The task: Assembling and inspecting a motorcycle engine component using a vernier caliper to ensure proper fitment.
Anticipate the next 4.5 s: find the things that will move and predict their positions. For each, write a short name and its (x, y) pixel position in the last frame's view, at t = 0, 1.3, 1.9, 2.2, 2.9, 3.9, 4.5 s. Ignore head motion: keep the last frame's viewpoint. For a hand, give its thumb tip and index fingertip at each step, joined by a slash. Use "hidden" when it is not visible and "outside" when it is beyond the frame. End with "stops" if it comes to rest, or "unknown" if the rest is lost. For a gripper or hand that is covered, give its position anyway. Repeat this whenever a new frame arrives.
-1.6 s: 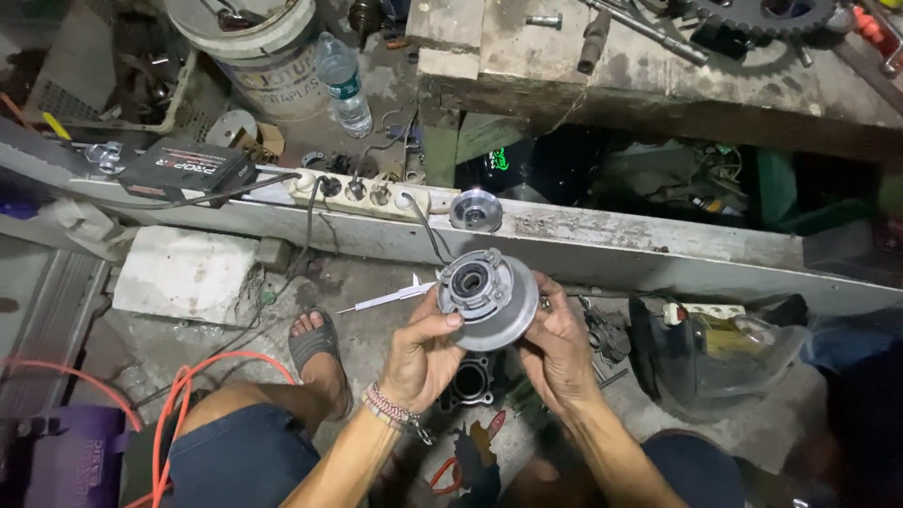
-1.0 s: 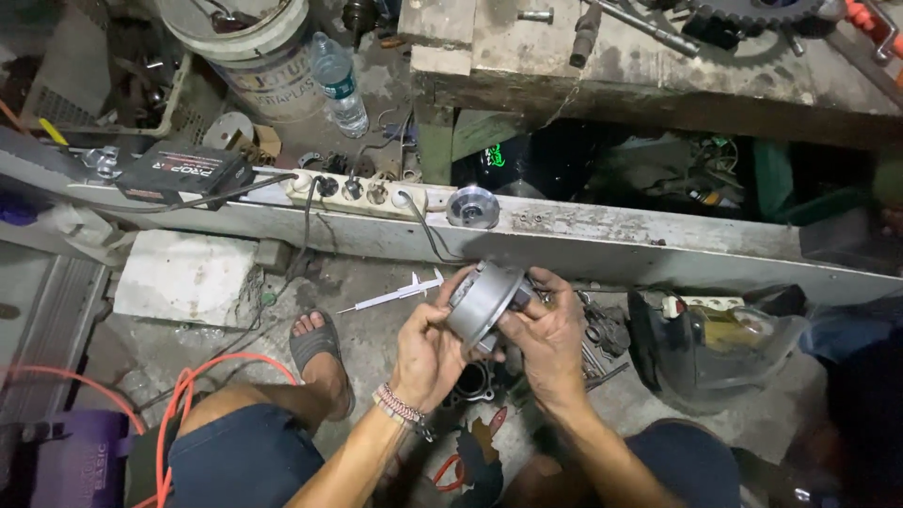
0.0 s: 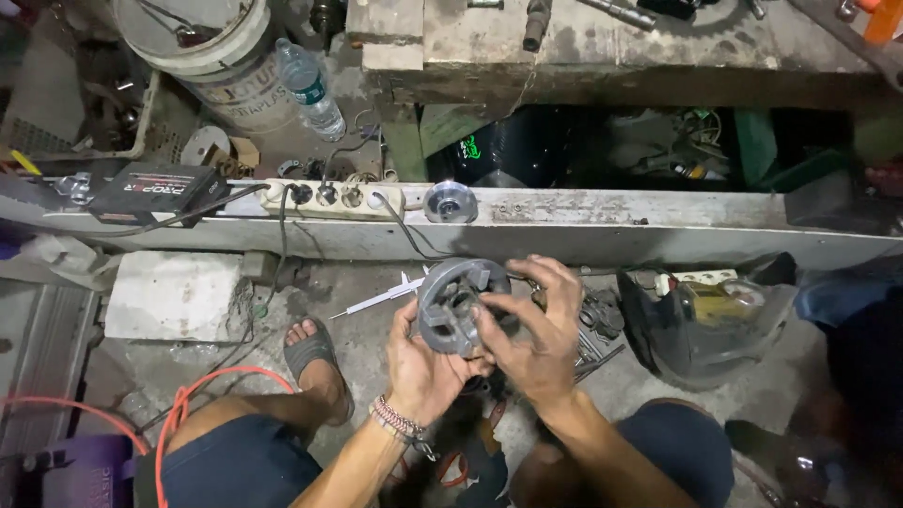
right hand: (476, 313)/(488, 301) (467, 310)/(472, 299) (465, 314)/(474, 300) (467, 310)/(476, 298) (464, 309)/(476, 297) (458, 317)/(472, 305) (455, 306)/(468, 297)

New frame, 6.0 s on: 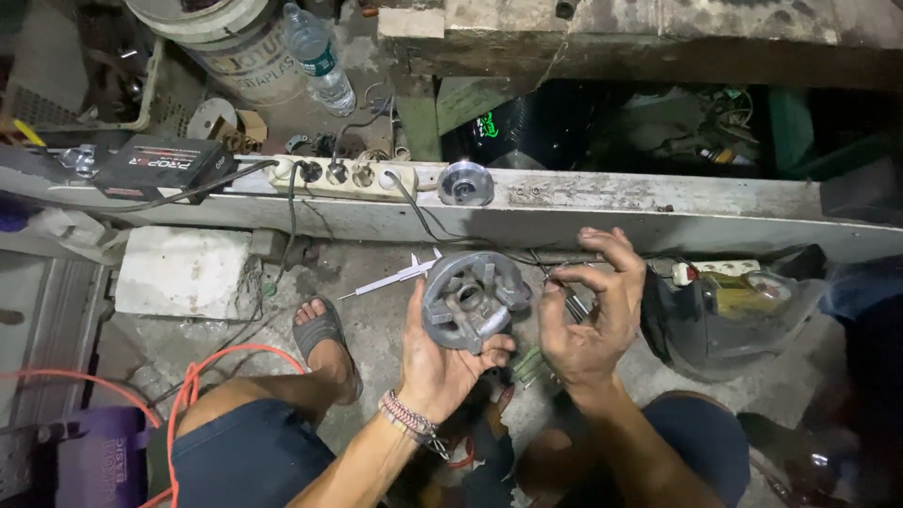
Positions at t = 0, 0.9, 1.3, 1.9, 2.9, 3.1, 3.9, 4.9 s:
grey metal sprocket hub: (474, 301) (482, 300) (486, 300) (484, 302) (491, 299) (490, 297) (496, 319) (491, 326)
left hand: (416, 279)/(489, 298) (436, 278)/(482, 298) (442, 283)/(503, 291) (440, 285)/(492, 289) (454, 286)/(493, 284) (458, 283)/(482, 283) (462, 292)/(495, 312) (474, 300)/(484, 312)
right hand: (555, 273)/(557, 279) (474, 293)/(487, 283) (482, 297)/(495, 283) (481, 296)/(495, 293) (525, 271)/(524, 244) (506, 281)/(504, 254) (503, 339)/(485, 267) (493, 347)/(495, 298)

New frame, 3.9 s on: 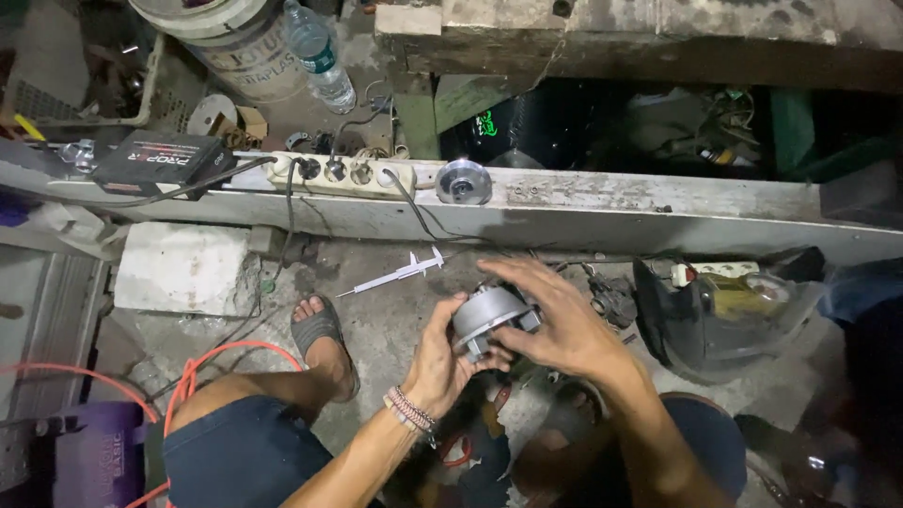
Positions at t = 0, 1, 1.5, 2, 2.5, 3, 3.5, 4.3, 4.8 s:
grey metal sprocket hub: (492, 319) (487, 326) (472, 309) (466, 316) (452, 319) (449, 317) (456, 312) (457, 311) (463, 289)
left hand: (459, 291)/(491, 312) (470, 299)/(480, 312) (429, 254)/(457, 261) (462, 284)/(451, 273) (446, 282)/(445, 282) (442, 287)/(442, 278) (443, 296)/(446, 271) (453, 301)/(448, 273) (451, 292)/(428, 247)
right hand: (499, 339)/(481, 266) (489, 347)/(491, 298) (488, 316)/(484, 288) (482, 319)/(478, 301) (470, 323)/(458, 291) (467, 323)/(464, 292) (466, 330)/(472, 293) (470, 342)/(474, 302) (494, 299)/(493, 273)

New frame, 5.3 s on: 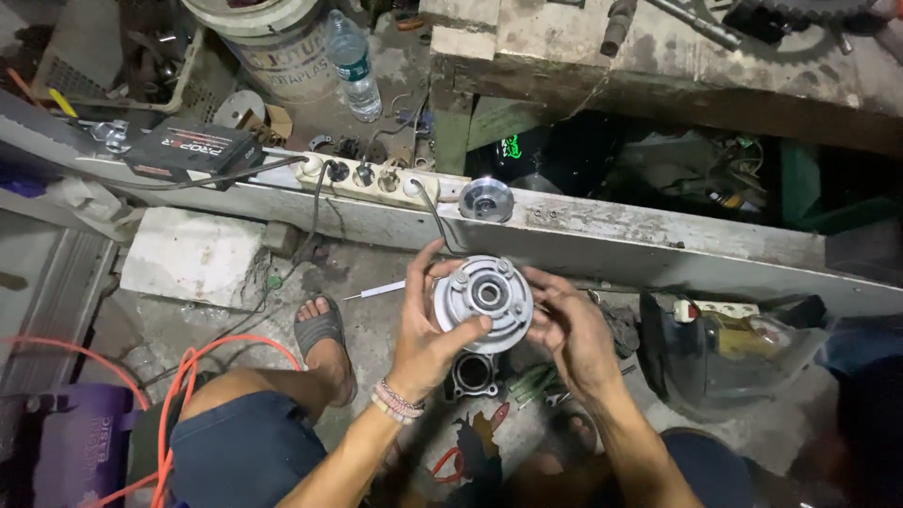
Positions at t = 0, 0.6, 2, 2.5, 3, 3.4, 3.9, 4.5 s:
grey metal sprocket hub: (484, 302) (491, 306) (445, 270) (447, 271) (459, 274) (463, 278) (459, 277) (454, 278)
small steel nut: hidden hidden (553, 215) (532, 241) (491, 293) (494, 294) (494, 297) (488, 292)
left hand: (492, 324)/(437, 242) (489, 323)/(441, 255) (473, 280)/(431, 256) (481, 288)/(434, 262) (492, 302)/(444, 267) (496, 307)/(446, 265) (491, 309)/(443, 266) (486, 301)/(441, 261)
right hand: (549, 293)/(524, 269) (528, 296)/(536, 260) (556, 219)/(555, 210) (503, 276)/(501, 259) (507, 295)/(494, 283) (504, 298)/(493, 287) (501, 298)/(505, 293) (502, 300)/(492, 278)

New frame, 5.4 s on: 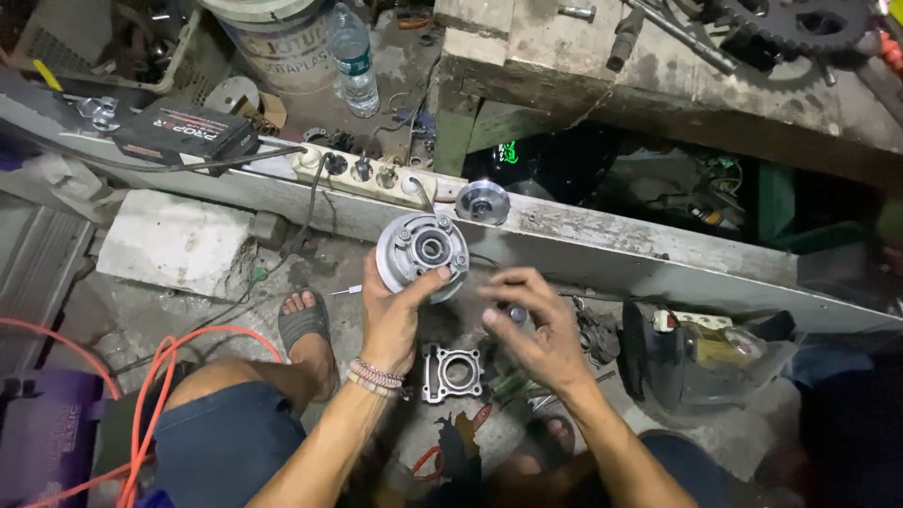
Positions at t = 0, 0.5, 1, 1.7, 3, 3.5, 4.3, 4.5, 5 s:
grey metal sprocket hub: (422, 257) (453, 268) (455, 271) (458, 272) (442, 252) (443, 251) (464, 257) (468, 256) (472, 254)
short steel bolt: (576, 13) (576, 13) (576, 13) (576, 13) (576, 13) (560, 98) (532, 255) (525, 293) (532, 295)
small steel nut: (493, 292) (493, 292) (493, 291) (495, 288) (481, 247) (486, 255) (507, 273) (512, 269) (514, 268)
left hand: (453, 272)/(402, 242) (486, 302)/(440, 253) (480, 297)/(439, 252) (461, 281)/(440, 254) (425, 257)/(416, 239) (430, 275)/(427, 245) (462, 287)/(454, 251) (460, 284)/(457, 249) (473, 284)/(464, 253)
right hand: (485, 312)/(480, 289) (492, 298)/(499, 287) (492, 302)/(507, 292) (548, 245)/(554, 243) (586, 73)/(581, 60) (596, 24)/outside (498, 291)/(513, 234) (482, 309)/(519, 241) (486, 297)/(535, 238)

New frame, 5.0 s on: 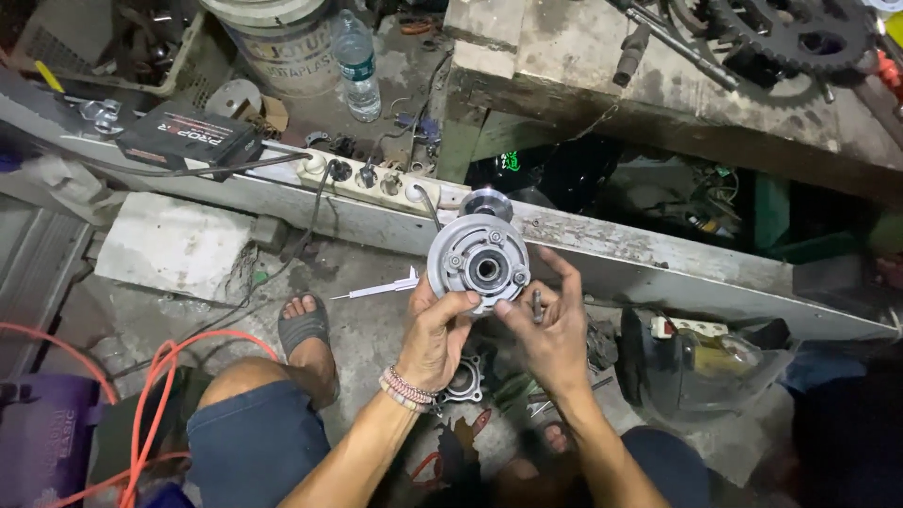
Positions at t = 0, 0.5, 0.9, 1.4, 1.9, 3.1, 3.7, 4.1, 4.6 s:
grey metal sprocket hub: (478, 264) (485, 266) (482, 274) (494, 276) (497, 283) (480, 296) (480, 304) stops
short steel bolt: (538, 305) (542, 305) (546, 305) (550, 305) hidden (487, 324) (485, 331) (489, 338) hidden
left hand: (480, 294)/(470, 262) (489, 294)/(476, 263) (474, 288)/(450, 242) (495, 319)/(454, 265) (483, 313)/(475, 257) (434, 297)/(495, 307) (437, 303)/(499, 307) (434, 307)/(497, 307) (421, 304)/(491, 304)
right hand: (492, 306)/(539, 248) (498, 297)/(508, 270) (491, 301)/(500, 278) (501, 308)/(522, 285) (540, 302)/(530, 282) (499, 348)/(497, 324) (491, 351)/(489, 341) (486, 353)/(489, 327) (494, 350)/(496, 333)

